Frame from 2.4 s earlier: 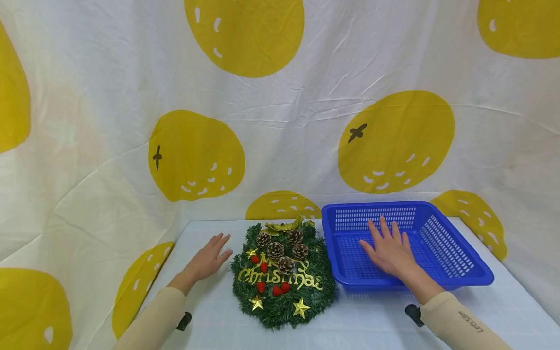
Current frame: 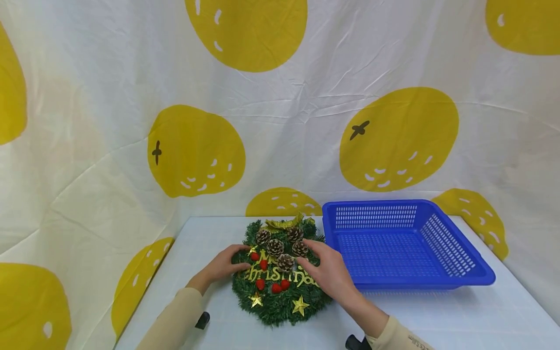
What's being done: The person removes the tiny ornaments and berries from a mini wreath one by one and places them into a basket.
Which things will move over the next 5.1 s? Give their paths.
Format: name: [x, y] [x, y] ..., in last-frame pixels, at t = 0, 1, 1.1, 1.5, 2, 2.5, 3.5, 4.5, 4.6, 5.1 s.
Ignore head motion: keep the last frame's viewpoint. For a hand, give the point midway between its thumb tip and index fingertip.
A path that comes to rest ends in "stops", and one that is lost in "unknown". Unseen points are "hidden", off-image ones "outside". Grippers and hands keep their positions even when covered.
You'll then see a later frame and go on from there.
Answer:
brown pine cone with white tips: [285, 262] [285, 262] [285, 262] [285, 262] [285, 262] [285, 261] [285, 261] [298, 252] [300, 249] [311, 240]
right hand: [299, 252] [288, 264] [288, 264] [286, 264] [283, 263] [282, 263] [280, 263] [292, 252] [295, 250] [304, 239]

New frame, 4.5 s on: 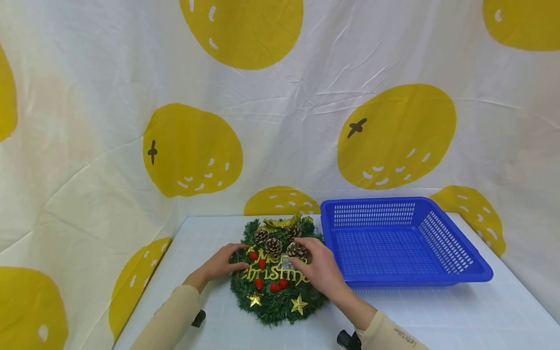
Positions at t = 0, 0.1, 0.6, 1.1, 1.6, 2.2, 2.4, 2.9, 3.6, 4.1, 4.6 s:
brown pine cone with white tips: [296, 251] [298, 248] [309, 239] [321, 236] [332, 233] [343, 235] [345, 237] [347, 242] [344, 244] [343, 246] [381, 261]
right hand: [290, 252] [293, 250] [302, 238] [314, 235] [325, 231] [336, 233] [339, 234] [341, 239] [337, 244] [337, 249] [339, 243]

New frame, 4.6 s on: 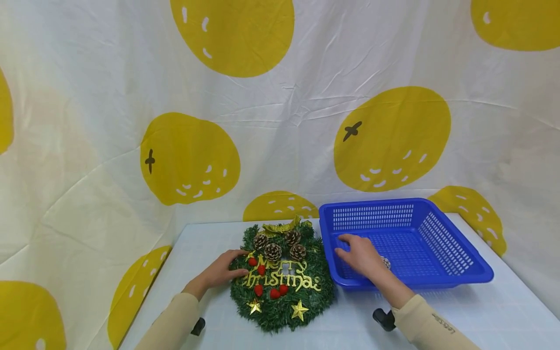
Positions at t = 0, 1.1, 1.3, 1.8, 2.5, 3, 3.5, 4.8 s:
right hand: [338, 246] [320, 244] [319, 244] [315, 243] [303, 251] [295, 257] [288, 260] [295, 253]

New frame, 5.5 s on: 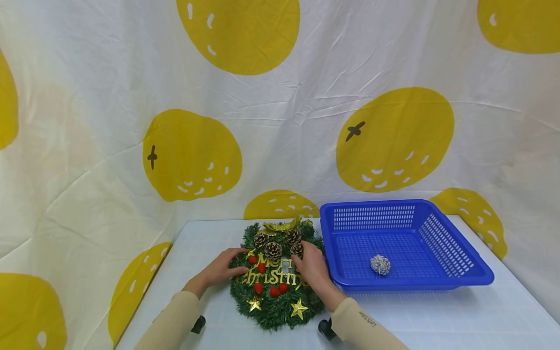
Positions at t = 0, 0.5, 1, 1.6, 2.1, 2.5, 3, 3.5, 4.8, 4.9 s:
brown pine cone with white tips: [297, 250] [297, 250] [298, 249] [296, 248] [295, 243] [307, 239] [319, 236] [328, 235] [340, 237] [340, 238]
right hand: [296, 251] [296, 250] [295, 248] [293, 246] [291, 242] [302, 238] [314, 234] [322, 233] [335, 234] [336, 234]

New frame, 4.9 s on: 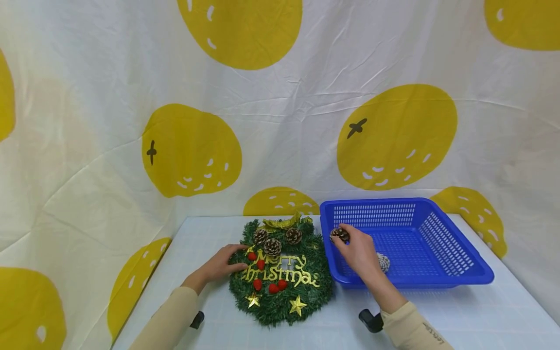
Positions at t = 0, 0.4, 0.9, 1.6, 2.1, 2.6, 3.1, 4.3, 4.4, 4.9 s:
brown pine cone with white tips: [339, 236] [341, 239] [342, 244] [342, 244] hidden hidden hidden [344, 258] stops
right hand: [336, 232] [338, 237] [338, 244] [339, 243] [334, 238] [321, 241] [307, 249] [282, 279] stops

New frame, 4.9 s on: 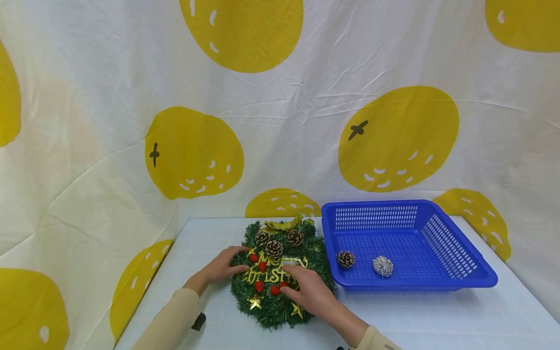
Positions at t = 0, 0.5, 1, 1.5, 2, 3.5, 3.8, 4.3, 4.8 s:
small red berry: [283, 285] [283, 285] [283, 285] [283, 285] [283, 285] [285, 281] [286, 278] [289, 265] [291, 252]
right hand: [279, 281] [278, 284] [278, 286] [278, 287] [278, 287] [281, 285] [282, 281] [284, 268] [287, 253]

